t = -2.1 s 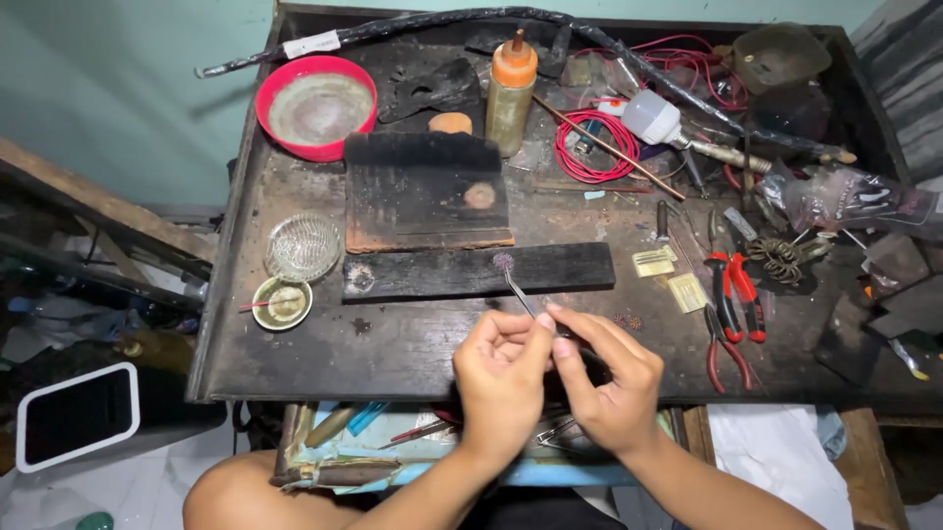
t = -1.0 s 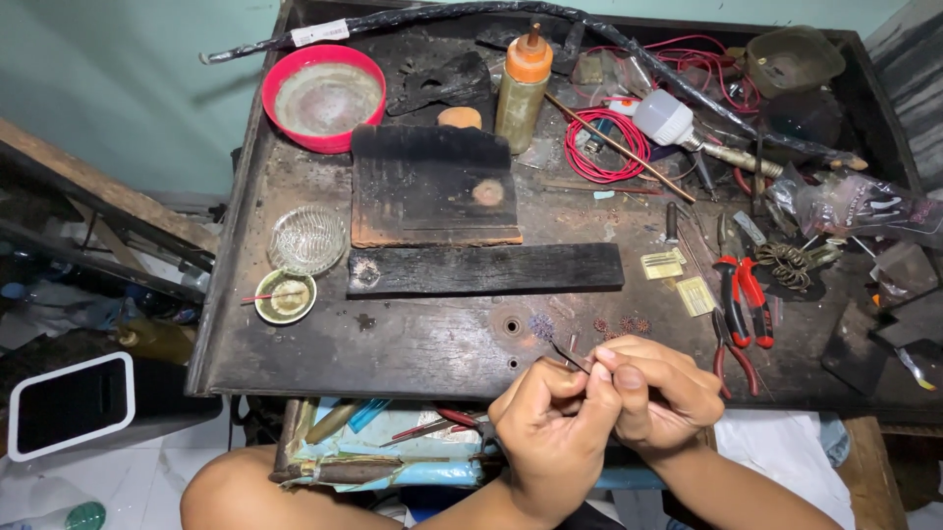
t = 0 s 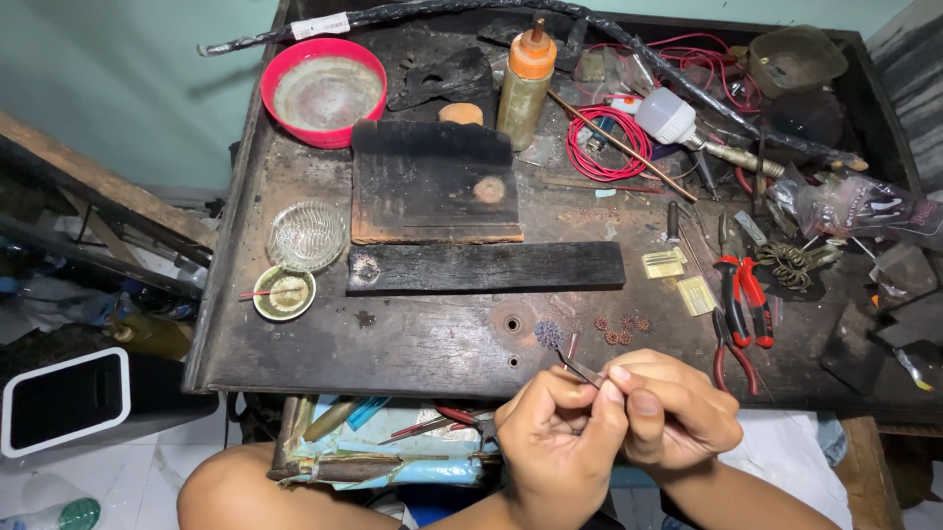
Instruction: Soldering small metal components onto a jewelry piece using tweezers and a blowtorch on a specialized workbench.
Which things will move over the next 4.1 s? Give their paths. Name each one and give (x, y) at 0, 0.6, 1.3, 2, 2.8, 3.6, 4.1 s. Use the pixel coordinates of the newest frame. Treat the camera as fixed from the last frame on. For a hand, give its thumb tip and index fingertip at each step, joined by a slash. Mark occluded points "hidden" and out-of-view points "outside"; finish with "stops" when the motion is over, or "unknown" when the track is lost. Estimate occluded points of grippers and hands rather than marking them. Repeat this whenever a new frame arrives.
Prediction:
metal tweezers: (584, 371) (581, 364) (486, 281) (442, 248) (441, 252) (439, 252) (484, 337)
small beaded jewelry piece: (548, 334) (541, 324) (532, 259) (485, 265) stops
left hand: (614, 391)/(592, 410) (607, 383)/(587, 403) (468, 289)/(477, 290) (429, 238)/(440, 247) (429, 243)/(439, 253) (424, 245)/(434, 252) (481, 354)/(474, 352)
right hand: (641, 392)/(619, 376) (639, 379)/(614, 369) (527, 380)/(521, 354) (457, 373)/(456, 356) (466, 358)/(468, 343) (465, 363)/(468, 349) (494, 378)/(496, 396)

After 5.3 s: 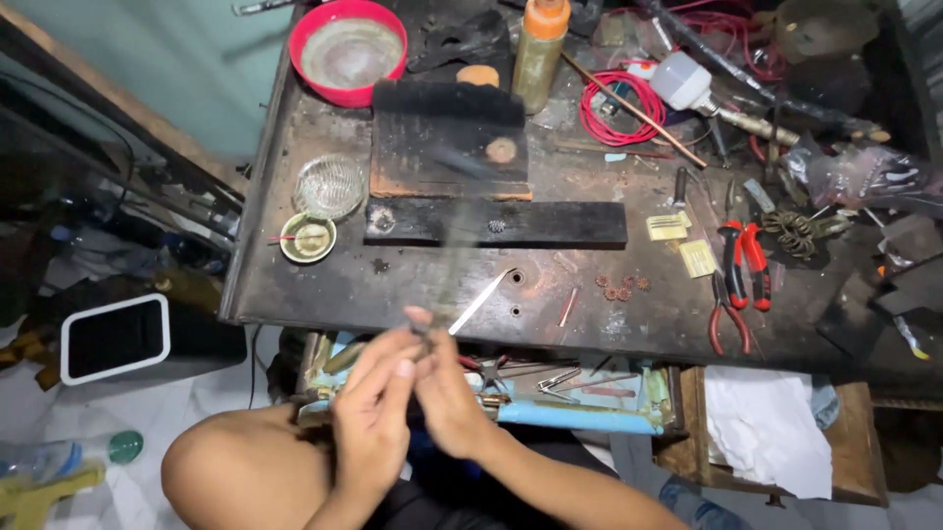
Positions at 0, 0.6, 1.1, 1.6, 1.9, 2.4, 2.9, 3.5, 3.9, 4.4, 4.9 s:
metal tweezers: (480, 300) (480, 300) (480, 300) (480, 300) (480, 300) (480, 300) (474, 311) (527, 317) (550, 246) (540, 258) (535, 260)
bent-neck blowtorch: (443, 287) (535, 334) (539, 342) (534, 353) (531, 350) (450, 321) (447, 321) (447, 314) stops
blue lighter: hidden hidden hidden (514, 302) (511, 324) (380, 363) stops
left hand: (405, 364)/(424, 347) (402, 363)/(387, 364) (397, 366)/(399, 373) (514, 264)/(524, 319) (509, 293)/(537, 311) (445, 378)/(445, 361) (443, 377)/(442, 362) (440, 365)/(435, 359) (441, 366)/(437, 358) stops
right hand: (416, 366)/(414, 313) (517, 412)/(517, 366) (516, 425)/(549, 365) (507, 448)/(542, 387) (504, 438)/(540, 377) (445, 429)/(461, 349) (466, 345)/(462, 326) (549, 342)/(541, 318) (567, 265)/(566, 268) (559, 272)/(558, 277) (547, 274)/(548, 264)

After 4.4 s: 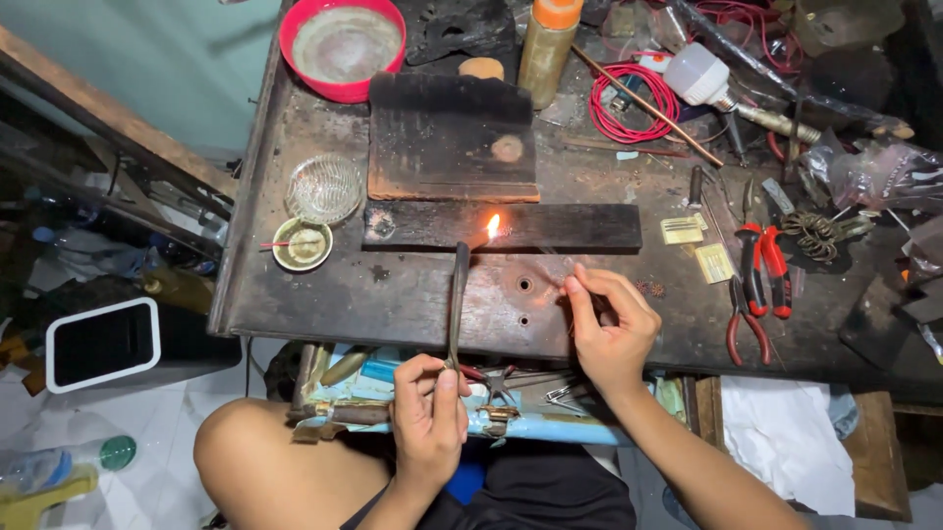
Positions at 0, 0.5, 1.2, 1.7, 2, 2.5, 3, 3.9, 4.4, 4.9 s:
metal tweezers: (561, 269) (557, 270) (541, 263) (543, 262) (541, 263) (539, 262) (532, 256) (525, 253) stops
right hand: (573, 278)/(572, 283) (559, 279)/(561, 269) (555, 277)/(554, 272) stops

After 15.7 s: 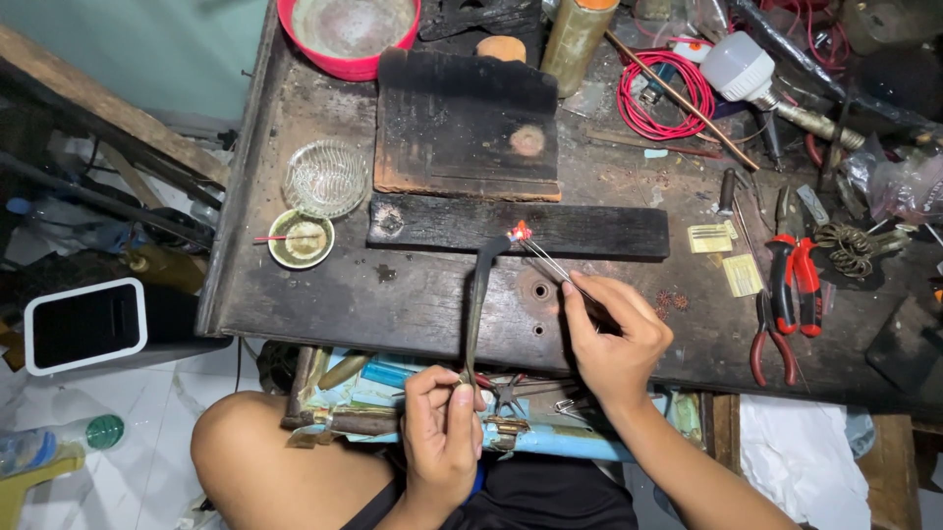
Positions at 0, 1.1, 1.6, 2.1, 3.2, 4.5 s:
metal tweezers: (563, 274) (556, 284) (563, 289) (523, 311) (483, 215) (522, 264)
small beaded jewelry piece: (520, 234) (520, 234) (520, 234) (520, 234) (525, 232) (521, 200)
bent-neck blowtorch: (473, 325) (43, 336) hidden hidden hidden hidden
left hand: (461, 393)/(458, 383) (20, 321)/(54, 327) (201, 173)/(222, 160) (508, 353)/(512, 328) (468, 208)/(469, 213) (521, 274)/(521, 272)
right hand: (572, 283)/(572, 278) (569, 294)/(570, 286) (566, 297)/(570, 297) (530, 327)/(540, 344) (507, 359)/(507, 351) (545, 333)/(542, 320)

